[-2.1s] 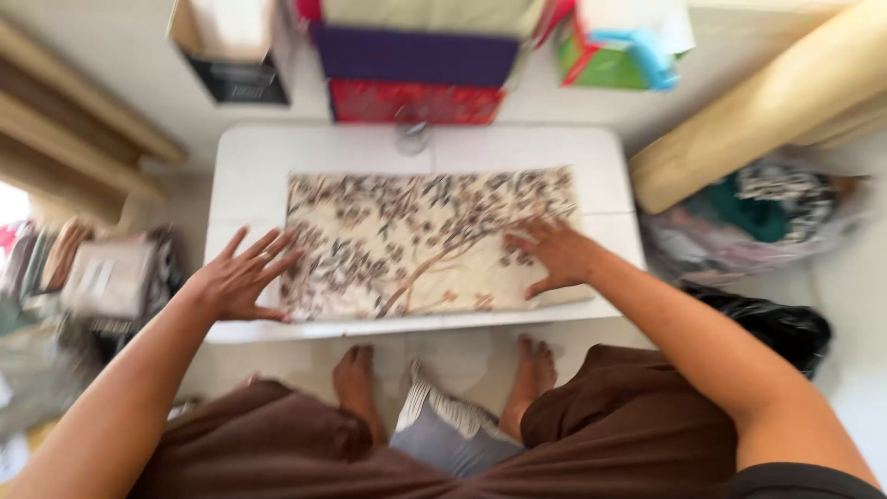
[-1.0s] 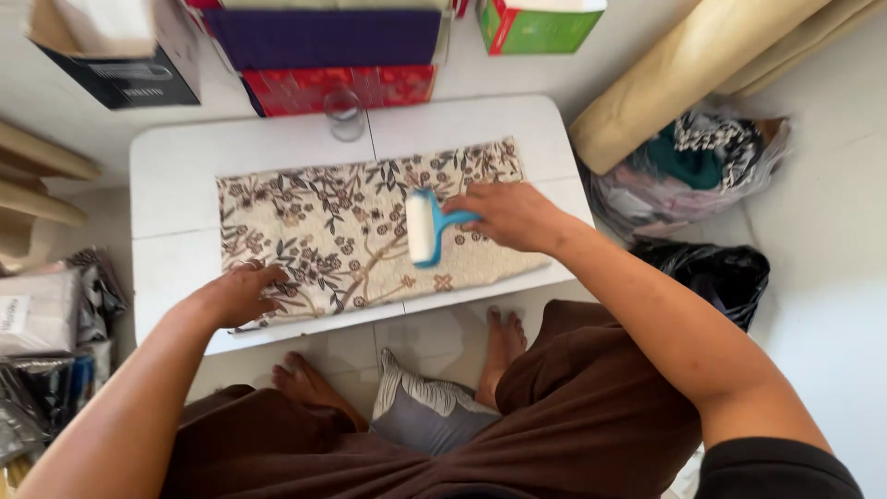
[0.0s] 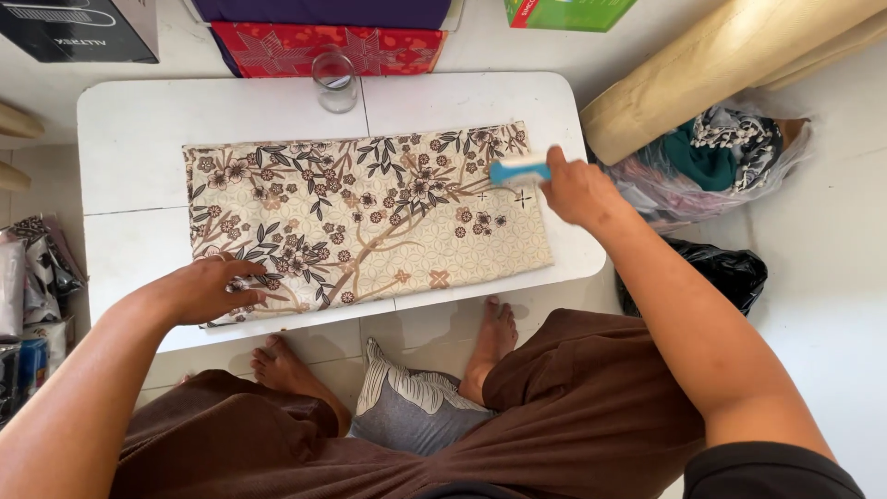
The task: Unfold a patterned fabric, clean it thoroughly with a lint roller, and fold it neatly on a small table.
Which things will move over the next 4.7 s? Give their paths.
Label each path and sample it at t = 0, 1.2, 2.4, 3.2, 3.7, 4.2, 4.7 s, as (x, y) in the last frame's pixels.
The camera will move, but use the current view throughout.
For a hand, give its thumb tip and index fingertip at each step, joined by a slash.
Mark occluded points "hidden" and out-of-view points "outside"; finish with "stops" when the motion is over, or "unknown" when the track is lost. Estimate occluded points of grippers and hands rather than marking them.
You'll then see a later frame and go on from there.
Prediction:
blue-handled lint roller: (520, 172) (516, 173) (252, 285) (533, 220) (435, 213) (201, 217) (441, 185)
left hand: (260, 296)/(261, 275) (254, 289)/(251, 272) (202, 244)/(207, 232) (208, 298)/(232, 283) (202, 259)/(210, 243) (179, 265)/(198, 250) (220, 290)/(236, 272)
right hand: (547, 183)/(558, 170) (539, 198)/(545, 173) (294, 292)/(267, 277) (569, 226)/(550, 213) (466, 221)/(453, 207) (248, 227)/(218, 216) (477, 188)/(457, 176)

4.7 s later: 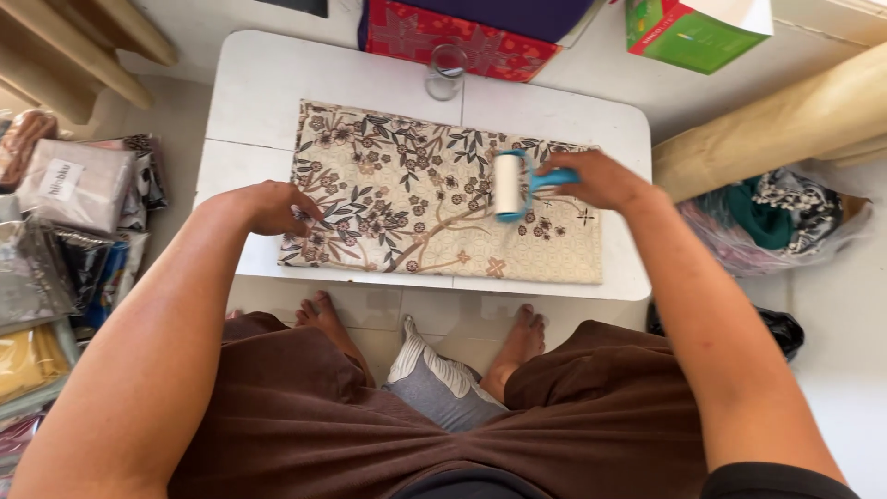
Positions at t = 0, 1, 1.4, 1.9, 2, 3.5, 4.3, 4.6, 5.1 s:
blue-handled lint roller: (520, 184) (350, 135) (327, 130) (584, 172) (604, 180) (577, 275) (304, 235) (432, 242) (610, 232)
left hand: (303, 236)/(317, 223) (334, 241)/(337, 220) (336, 250)/(337, 211) (337, 243)/(334, 210) (336, 239)/(333, 211) (320, 225)/(322, 188) (292, 188)/(303, 161) (299, 247)/(318, 215) (284, 249)/(310, 207)
right hand: (559, 193)/(543, 178) (386, 140)/(371, 129) (371, 141)/(351, 126) (620, 187)/(608, 166) (639, 197)/(628, 176) (616, 282)/(604, 269) (339, 246)/(318, 231) (474, 255)/(456, 237) (657, 249)/(631, 230)

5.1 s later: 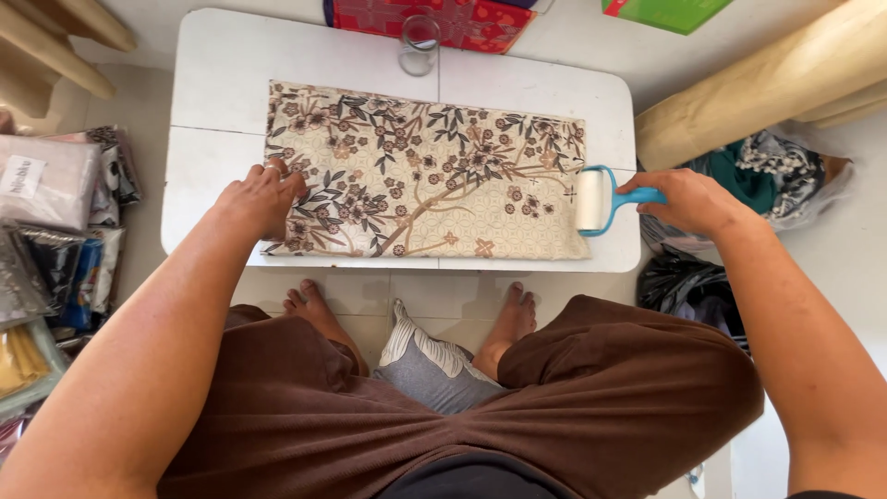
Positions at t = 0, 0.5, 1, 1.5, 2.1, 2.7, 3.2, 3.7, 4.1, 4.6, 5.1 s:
blue-handled lint roller: (601, 200) (385, 185) (304, 175) (562, 177) (468, 144) (295, 119) (550, 144) (567, 218) (573, 124) (565, 212) (569, 253)
left hand: (271, 233)/(295, 190) (265, 200)/(253, 174) (280, 206)/(264, 166) (301, 225)/(296, 190) (326, 257)/(332, 215) (329, 248)/(324, 207) (326, 250)/(318, 211) (329, 246)/(315, 205) (322, 237)/(313, 203) (320, 225)/(311, 192) (325, 205)/(315, 166)
right hand: (649, 214)/(623, 196) (423, 190)/(405, 181) (346, 186)/(326, 172) (601, 185)/(583, 171) (506, 149)/(486, 138) (338, 124)/(316, 113) (586, 152)/(571, 137) (595, 223)/(601, 216) (588, 143)/(595, 138) (595, 223)/(595, 216) (608, 260)/(588, 240)

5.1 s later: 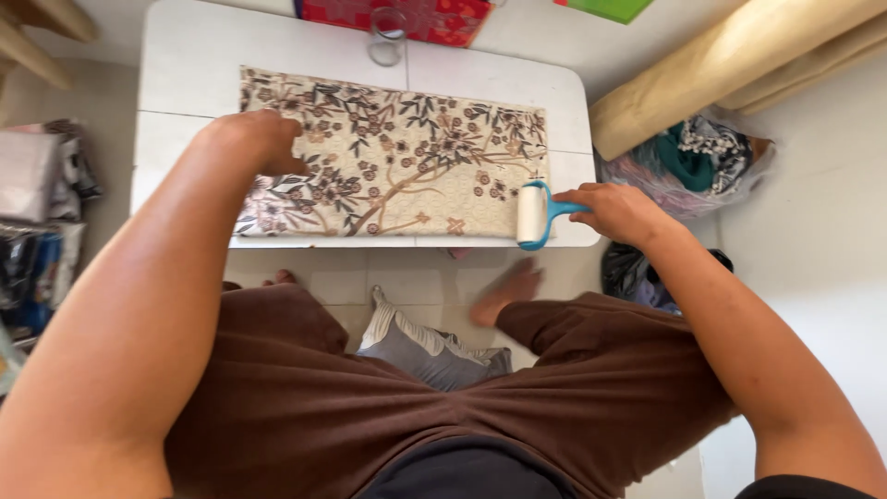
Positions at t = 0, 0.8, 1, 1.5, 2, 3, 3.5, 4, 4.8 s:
blue-handled lint roller: (539, 213) (297, 213) (248, 215) (435, 169) (252, 161) (532, 164) (314, 116) (300, 114) (520, 125)
left hand: (306, 174)/(295, 139) (276, 151)/(256, 113) (269, 133)/(257, 103) (243, 157)/(240, 138) (238, 160)/(235, 146) (267, 205)/(265, 188) (296, 232)/(305, 211) (293, 226)/(291, 199) (296, 207)/(291, 178)
right hand: (575, 216)/(556, 201) (326, 213)/(301, 199) (285, 218)/(262, 200) (460, 171)/(446, 158) (288, 164)/(264, 149) (567, 168)/(551, 151) (349, 126)/(326, 105) (342, 122)/(317, 102) (554, 133)/(540, 113)

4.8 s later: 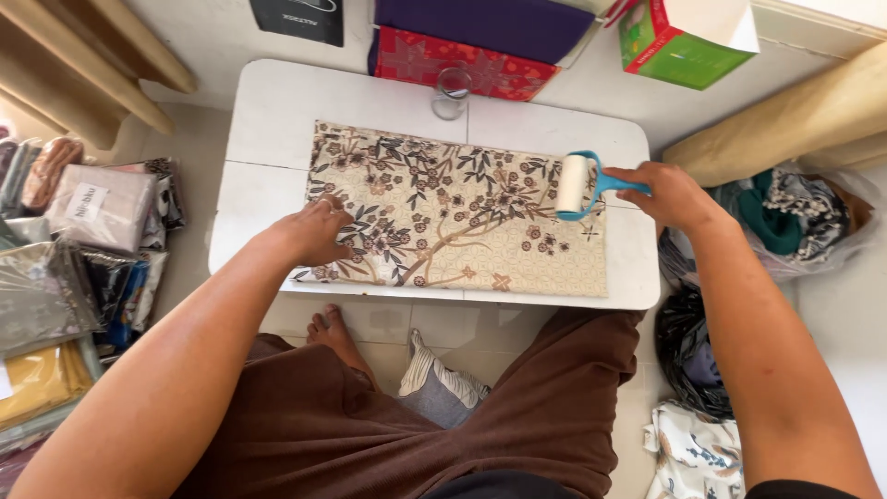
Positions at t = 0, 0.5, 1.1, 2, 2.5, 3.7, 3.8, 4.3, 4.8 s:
beige floral patterned fabric: (452, 216) (452, 216) (452, 216) (452, 216) (452, 216) (452, 216) (452, 216) (452, 216) (473, 221)
blue-handled lint roller: (582, 184) (386, 159) (437, 158) (597, 229) (598, 190) (705, 60) (717, 49) (741, 50) (741, 50)
left hand: (350, 255)/(348, 223) (351, 265)/(345, 236) (346, 262)/(340, 234) (337, 252)/(335, 225) (335, 249)/(334, 225) (353, 194)/(359, 161) (353, 186)/(362, 150) (347, 177)/(373, 133) (338, 169)/(341, 156)
right hand: (618, 196)/(604, 173) (418, 158)/(396, 143) (476, 164)/(455, 145) (608, 247)/(614, 235) (603, 217)/(612, 202) (707, 70)/(719, 56) (707, 61)/(753, 28) (591, 198)/(578, 148) (622, 188)/(617, 177)

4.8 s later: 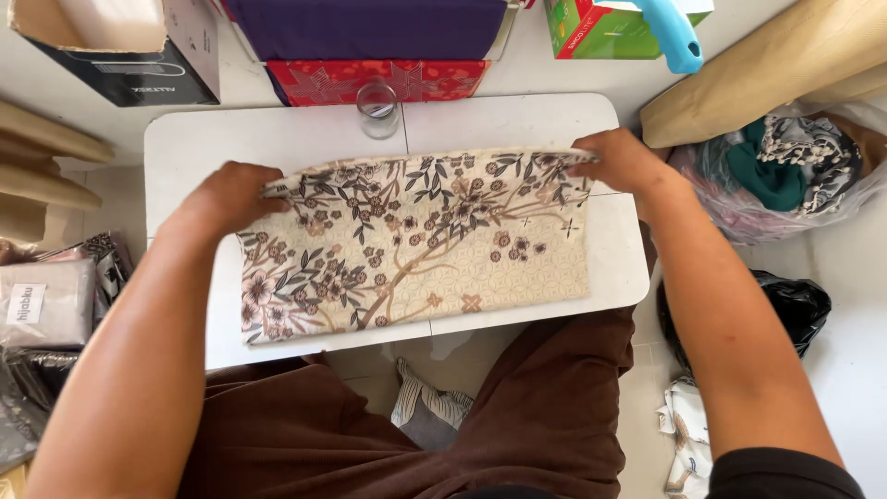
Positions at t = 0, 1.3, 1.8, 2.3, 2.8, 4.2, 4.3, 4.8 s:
beige floral patterned fabric: (416, 243) (397, 248) stops
blue-handled lint roller: (657, 17) (657, 17) (657, 17) (612, 1) (573, 258) (483, 267) (433, 266) (256, 303)
left hand: (276, 212)/(278, 197) (291, 311)/(303, 239) (311, 298)/(327, 255) (311, 301)/(323, 253) (319, 304)/(314, 243) (263, 281)/(252, 242) (255, 275)/(247, 241) (250, 264)/(253, 232)
right hand: (576, 171)/(569, 159) (524, 274)/(525, 230) (608, 66)/(685, 34) (648, 12)/outside (590, 278)/(591, 255) (518, 274)/(501, 253) (470, 268)/(450, 250) (298, 299)/(274, 285)

